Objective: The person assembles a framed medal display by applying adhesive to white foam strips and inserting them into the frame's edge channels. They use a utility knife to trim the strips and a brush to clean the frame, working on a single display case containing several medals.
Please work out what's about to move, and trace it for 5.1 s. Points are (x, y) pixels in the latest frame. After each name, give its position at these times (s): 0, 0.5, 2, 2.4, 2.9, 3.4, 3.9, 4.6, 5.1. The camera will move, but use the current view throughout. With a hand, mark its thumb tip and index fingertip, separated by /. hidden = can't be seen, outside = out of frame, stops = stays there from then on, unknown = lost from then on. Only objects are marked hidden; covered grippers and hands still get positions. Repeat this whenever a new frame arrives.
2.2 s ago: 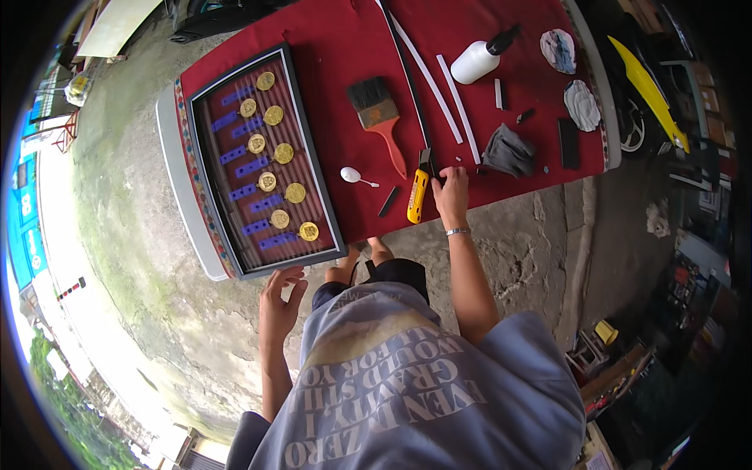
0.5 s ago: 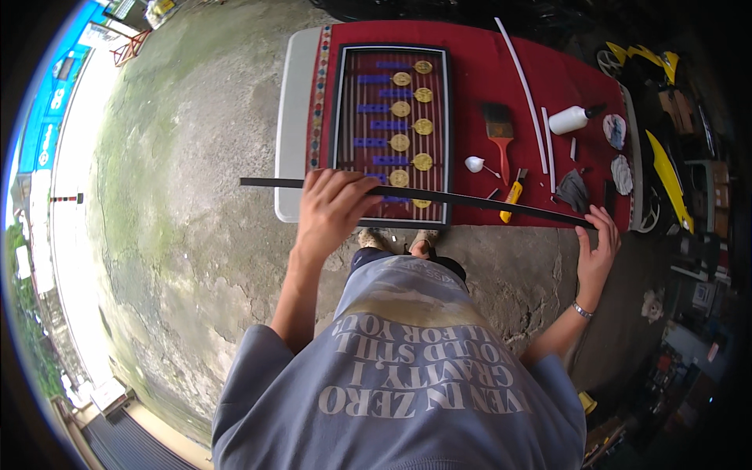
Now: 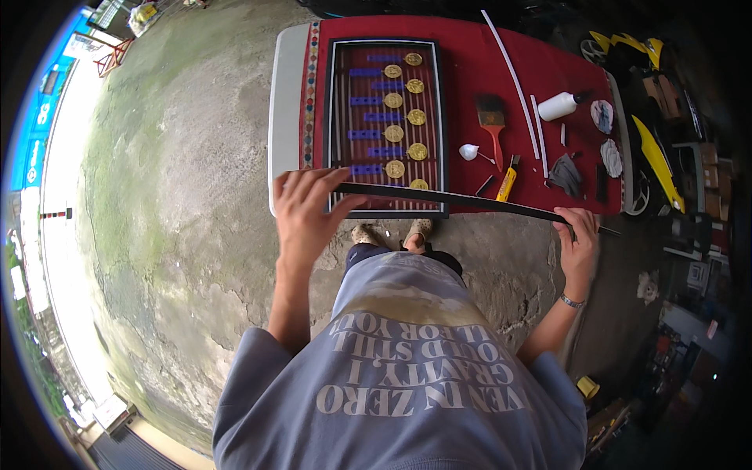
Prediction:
long black-and-white foam strip: (458, 200) (458, 219) (421, 218) (438, 173) (506, 119) stops
long black-and-white foam strip: (517, 80) (517, 80) (517, 80) (517, 80) (517, 80) (525, 77) (306, 242) (344, 327) (356, 352)
left hand: (356, 197)/(345, 173) (337, 216)/(326, 201) (331, 222)/(326, 209) (319, 215)/(311, 204) (362, 228)/(362, 218) (407, 233)/(402, 230) (348, 288)/(331, 288) (338, 348)/(326, 345) (283, 354)/(270, 351)
right hand: (556, 221)/(559, 209) (523, 232)/(530, 215) (444, 218)/(448, 209) (483, 205)/(489, 194) (516, 113)/(522, 109) (519, 103)/(525, 103) (428, 181)/(426, 170) (460, 251)/(458, 236) (508, 276)/(520, 254)

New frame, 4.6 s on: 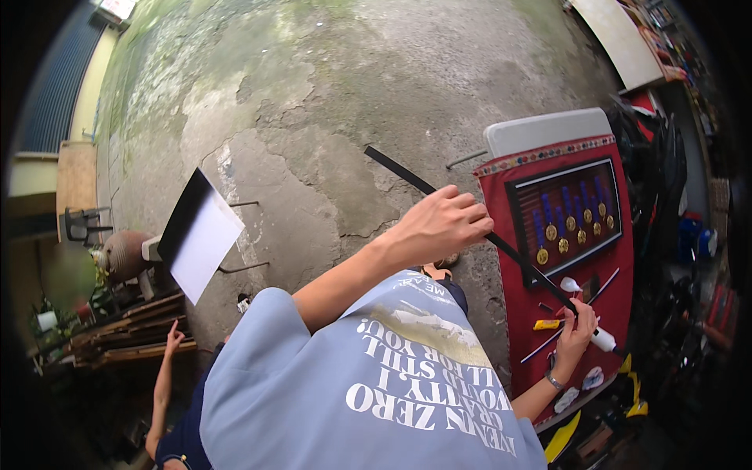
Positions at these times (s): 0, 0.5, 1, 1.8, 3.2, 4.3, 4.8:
long black-and-white foam strip: (573, 320) (573, 320) (573, 320) (573, 320) (552, 229) (584, 260) (579, 263)
long black-and-white foam strip: (493, 239) (540, 266) (548, 281) (625, 282) (596, 325) stops
left hand: (481, 241)/(484, 227) (436, 172)/(442, 156) (423, 144)/(433, 133) (521, 150)/(531, 132) (591, 276)/(599, 267) (554, 172)/(564, 158) (560, 179)/(570, 163)
right hand: (570, 309)/(574, 303) (583, 349)/(597, 347) (578, 362)/(593, 361) (570, 356)/(572, 354) (588, 307)/(590, 301) (626, 315)/(629, 309) (615, 334)/(617, 329)

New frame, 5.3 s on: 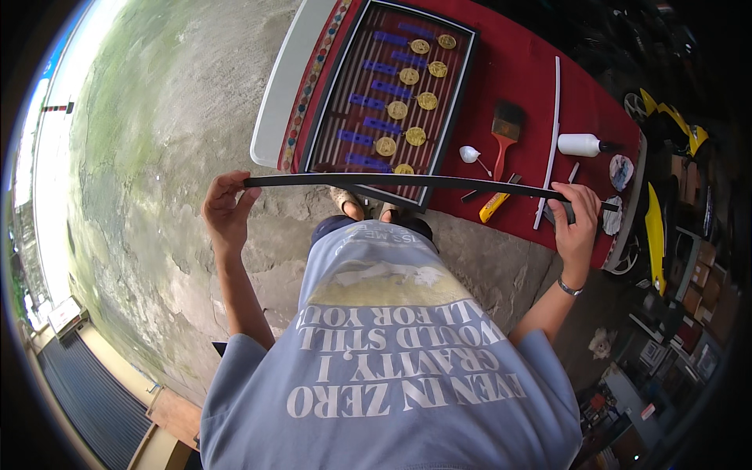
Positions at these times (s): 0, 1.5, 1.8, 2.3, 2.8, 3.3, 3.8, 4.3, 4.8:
long black-and-white foam strip: (435, 181) (570, 129) (553, 137) (542, 144) stops
short white foam strip: (559, 182) (559, 182) (559, 182) (559, 182) (559, 182) (561, 169) (568, 160) (405, 178) (350, 158)
left hand: (257, 190)/(245, 173) (228, 161)/(228, 144) (263, 170)/(264, 157) (304, 188)/(305, 175) (319, 200)/(320, 189) (324, 204)/(326, 191) (330, 204)/(334, 190) (388, 222)/(396, 213) (344, 214)/(350, 203)
right hand: (551, 199)/(558, 185) (569, 200)/(572, 202) (531, 202)/(530, 206) (483, 198)/(494, 205) (501, 196)/(509, 202) (532, 200)/(536, 203) (541, 186)/(547, 190) (431, 214)/(430, 208) (398, 204)/(396, 193)

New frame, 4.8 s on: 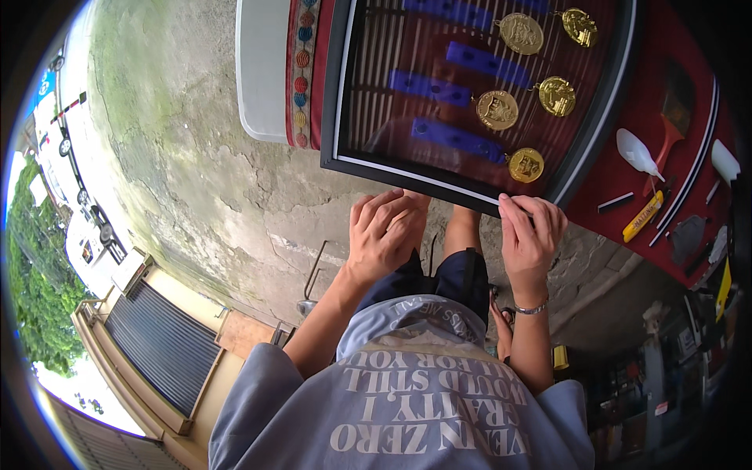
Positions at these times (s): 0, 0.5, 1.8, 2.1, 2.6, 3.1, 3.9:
short white foam strip: (423, 179) (461, 183) (447, 178) (445, 175) (465, 173) (469, 167) (480, 168)
left hand: (412, 217)/(424, 207) (425, 200)/(443, 184) (355, 191)/(354, 167) (358, 194)/(355, 167) (416, 207)/(425, 189) (418, 205)/(427, 192) (348, 191)/(345, 172)
right hand: (505, 209)/(506, 193) (537, 231)/(554, 219) (538, 226)/(558, 227) (539, 226)/(558, 226) (532, 227)/(554, 216) (510, 240)/(523, 221) (505, 240)/(539, 216)

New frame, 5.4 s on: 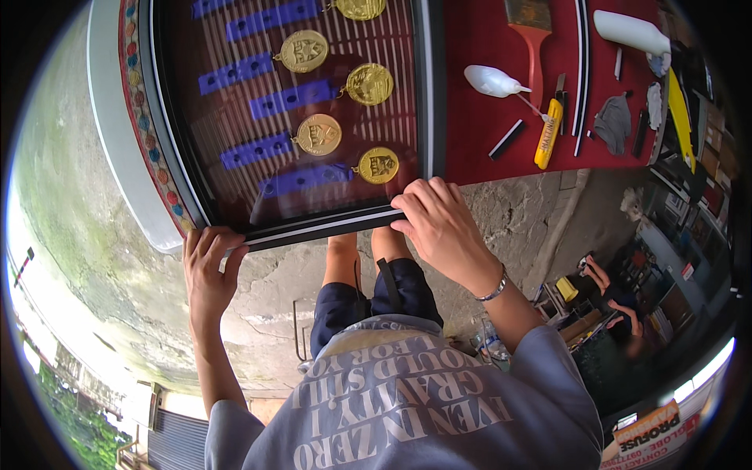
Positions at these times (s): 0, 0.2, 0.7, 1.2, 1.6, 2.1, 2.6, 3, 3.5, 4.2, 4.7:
short white foam strip: (320, 226) (312, 227) (226, 178) (439, 357) hidden hidden hidden hidden hidden hidden hidden
small translucent glue bottle: (491, 81) (491, 81) (491, 81) (574, 278) outside hidden hidden hidden hidden hidden hidden
left hand: (245, 245)/(237, 240) (244, 246)/(240, 238) (238, 321)/(241, 303) (346, 446)/(372, 318) outside unknown
right hand: (399, 222)/(402, 203) (396, 216)/(400, 207) (461, 78)/(496, 60) (562, 283)/(570, 219) outside unknown

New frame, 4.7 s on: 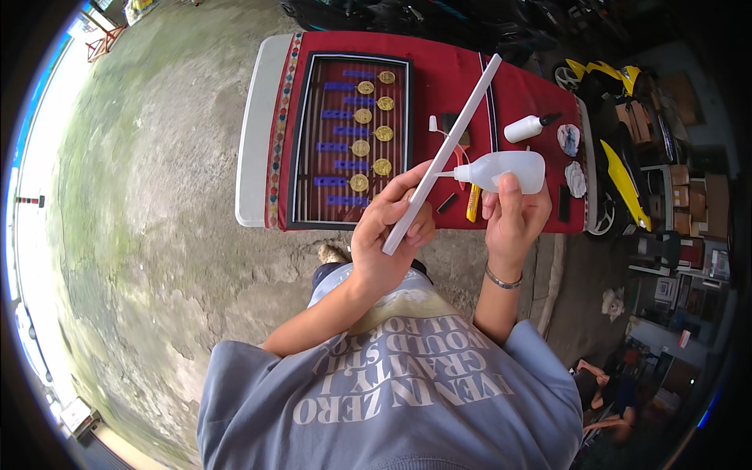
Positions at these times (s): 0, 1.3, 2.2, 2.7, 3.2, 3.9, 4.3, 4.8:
short white foam strip: (444, 152) (464, 171) (470, 183) (469, 184) (465, 181) (343, 181) stops
small translucent glue bottle: (505, 172) (564, 137) (584, 125) (583, 127) (592, 136) (442, 173) stops
left hand: (399, 200)/(429, 163) (402, 225)/(440, 187) (407, 234)/(445, 197) (409, 234)/(444, 196) (406, 226)/(441, 194) (322, 218)/(338, 198) (326, 219)/(339, 202) (295, 222)/(306, 214)
right hand: (508, 172)/(502, 165) (568, 137)/(558, 138) (589, 123)/(575, 132) (587, 124)/(576, 127) (597, 142)/(581, 134) (439, 175)/(445, 169) (431, 172)/(443, 170) (429, 174)/(440, 175)

